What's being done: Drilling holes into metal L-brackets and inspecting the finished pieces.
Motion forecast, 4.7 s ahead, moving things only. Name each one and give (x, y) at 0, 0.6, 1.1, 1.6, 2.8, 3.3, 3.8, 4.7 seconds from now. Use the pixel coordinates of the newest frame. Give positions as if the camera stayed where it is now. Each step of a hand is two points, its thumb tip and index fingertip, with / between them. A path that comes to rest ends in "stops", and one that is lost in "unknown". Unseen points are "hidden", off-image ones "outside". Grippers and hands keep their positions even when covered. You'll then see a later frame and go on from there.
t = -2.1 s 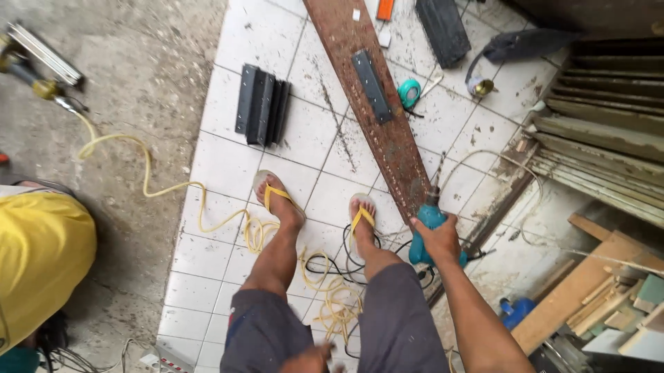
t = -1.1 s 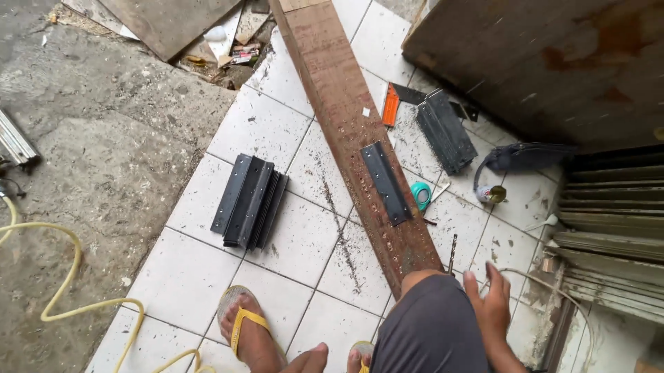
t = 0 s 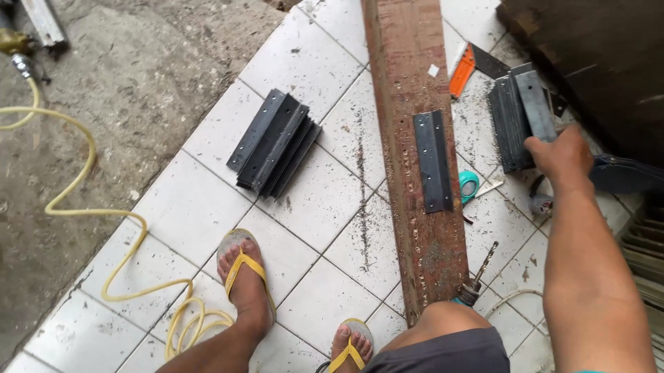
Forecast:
long steel L-bracket: (535, 107) (578, 131) (486, 146) (582, 219) (459, 165) (518, 157) (528, 166) (487, 156)
dark drilled steel L-bracket: (433, 162) (433, 162) (429, 157) (425, 153) (385, 180) (403, 145) (406, 148) (426, 174)
right hand: (527, 140)/(557, 140) (610, 143)/(555, 142) (498, 206)/(478, 173) (567, 242)/(564, 229) (454, 219)/(452, 203) (561, 223)/(526, 163) (543, 226)/(548, 181) (482, 193)/(494, 197)

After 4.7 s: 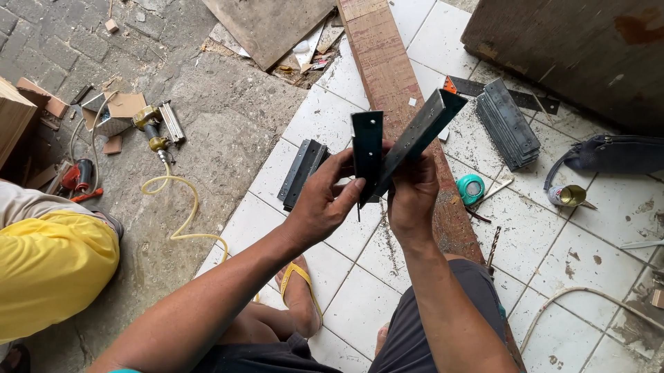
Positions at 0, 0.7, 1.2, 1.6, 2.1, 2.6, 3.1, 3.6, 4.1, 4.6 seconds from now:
long steel L-bracket: (415, 140) (417, 137) (414, 145) (423, 142) (427, 132) (424, 123) (437, 148) (428, 202) (390, 228) (402, 222)
dark drilled steel L-bracket: (367, 155) (377, 155) (345, 153) (355, 158) (364, 156) (352, 142) (350, 143) (347, 149) (336, 154) (363, 144)
left hand: (368, 179)/(368, 143) (360, 171)/(365, 138) (341, 164)/(349, 150) (361, 180)/(362, 156) (366, 187)/(362, 140) (357, 183)/(349, 131) (353, 190)/(348, 137) (359, 185)/(361, 149) (350, 177)/(353, 155) (341, 170)/(352, 144)
right hand: (393, 156)/(396, 155) (400, 162)/(401, 162) (400, 154)/(399, 151) (407, 150)/(406, 146) (405, 149)/(405, 147) (368, 166)/(374, 153) (366, 169)/(369, 161) (377, 166)/(378, 160) (362, 166)/(368, 157) (372, 186)/(376, 191)

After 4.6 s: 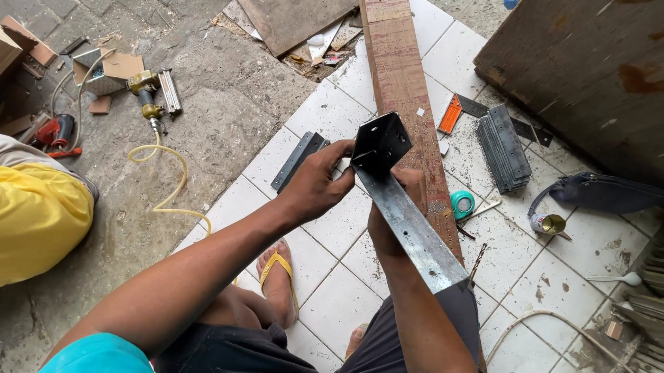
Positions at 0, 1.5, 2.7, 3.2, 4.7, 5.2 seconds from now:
long steel L-bracket: (407, 226) (398, 214) (440, 188) (440, 177) (428, 181) (476, 207)
dark drilled steel L-bracket: (381, 145) (375, 134) (404, 129) (386, 143) (362, 142) (420, 138)
dark drilled steel L-bracket: (294, 161) (294, 161) (294, 161) (294, 161) (294, 161) (303, 150)
left hand: (354, 167)/(369, 143) (361, 165)/(365, 153) (335, 162)/(333, 148) (353, 160)/(347, 147) (346, 151)/(353, 158) (306, 162)/(298, 158)
right hand: (383, 187)/(385, 193) (387, 169)/(388, 178) (407, 161)/(407, 168) (387, 177)/(389, 175) (383, 176)/(393, 179) (404, 176)/(418, 181)

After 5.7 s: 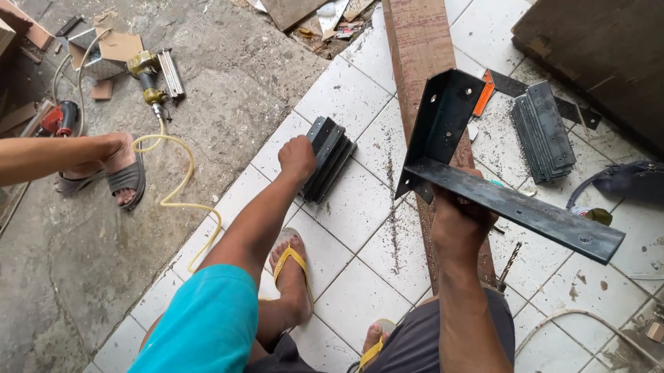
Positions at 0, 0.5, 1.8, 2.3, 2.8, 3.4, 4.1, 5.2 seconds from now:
long steel L-bracket: (510, 208) (481, 198) (462, 209) (467, 203) (465, 198) (467, 197) (451, 194) (465, 196)
dark drilled steel L-bracket: (440, 130) (405, 143) (385, 185) (383, 173) (383, 175) (384, 175) (378, 181) (379, 160)
dark drilled steel L-bracket: (317, 137) (326, 106) (559, 215) (519, 179) (514, 160) (508, 158) (488, 153) (419, 32)
left hand: (308, 155)/(307, 154) (309, 120)/(309, 115) (498, 168)/(493, 180) (472, 135)/(468, 144) (466, 127)/(459, 130) (468, 128)/(467, 130) (453, 130)/(446, 133) (429, 1)/(423, 3)
right hand: (428, 173)/(445, 182) (413, 184)/(422, 187) (407, 185)/(404, 182) (406, 185)/(404, 179) (404, 184)/(403, 175) (403, 186)/(404, 172) (403, 184)/(405, 166) (405, 186)/(407, 185)

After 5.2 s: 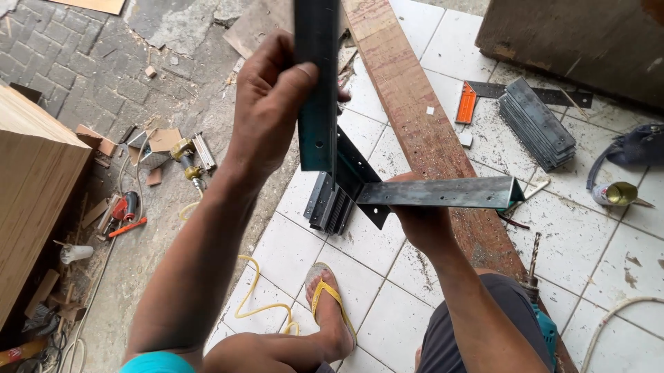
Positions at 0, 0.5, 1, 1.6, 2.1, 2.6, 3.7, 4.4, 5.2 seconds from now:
long steel L-bracket: (440, 193) (440, 191) (443, 191) (439, 191) (438, 197) (439, 199) (447, 201) (449, 217) (436, 209)
dark drilled steel L-bracket: (359, 178) (360, 179) (357, 175) (364, 178) (359, 177) (357, 170) (361, 158) (366, 148) (367, 146)
dark drilled steel L-bracket: (316, 83) (313, 81) (310, 65) (361, 91) (354, 87) (346, 86) (339, 82) (335, 120) (333, 134)
left hand: (314, 64)/(312, 67) (285, 59)/(302, 61) (303, 76)/(293, 59) (362, 141)/(356, 71) (353, 139)/(347, 69) (351, 141)/(338, 70) (349, 137)/(335, 72) (357, 148)/(342, 88) (358, 159)/(342, 96)
right hand: (385, 195)/(389, 194) (384, 193)/(390, 190) (385, 193)/(391, 189) (386, 191)/(391, 189) (390, 190)/(387, 188) (390, 188)/(385, 190) (395, 186)/(391, 186) (409, 182)/(414, 209) (408, 185)/(398, 199)

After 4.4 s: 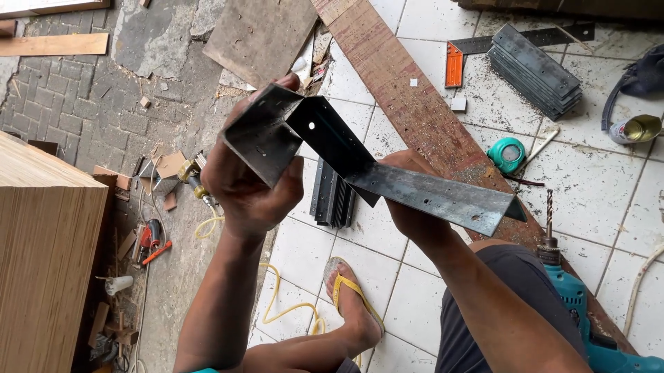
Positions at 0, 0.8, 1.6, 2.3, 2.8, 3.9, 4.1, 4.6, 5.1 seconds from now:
long steel L-bracket: (434, 198) (419, 192) (415, 200) (403, 208) (403, 206) (402, 205) (402, 208) (405, 208) (431, 175)
dark drilled steel L-bracket: (334, 143) (335, 141) (336, 145) (329, 145) (330, 142) (330, 142) (331, 140) (331, 142) (359, 189)
dark drilled steel L-bracket: (265, 133) (263, 149) (292, 154) (284, 127) (287, 145) (300, 155) (296, 153) (293, 145) (334, 122)
left hand: (297, 156)/(263, 98) (296, 169)/(264, 106) (318, 173)/(300, 112) (307, 157)/(297, 132) (313, 166)/(295, 112) (324, 168)/(300, 121) (322, 165)/(298, 118) (319, 160)/(292, 113) (334, 146)/(315, 96)
right hand: (385, 170)/(397, 196) (384, 173)/(378, 189) (406, 184)/(423, 183) (373, 180)/(371, 173) (379, 178)/(372, 172) (381, 182)/(368, 170) (381, 183)/(371, 170) (380, 180)/(371, 169) (371, 177)/(378, 173)

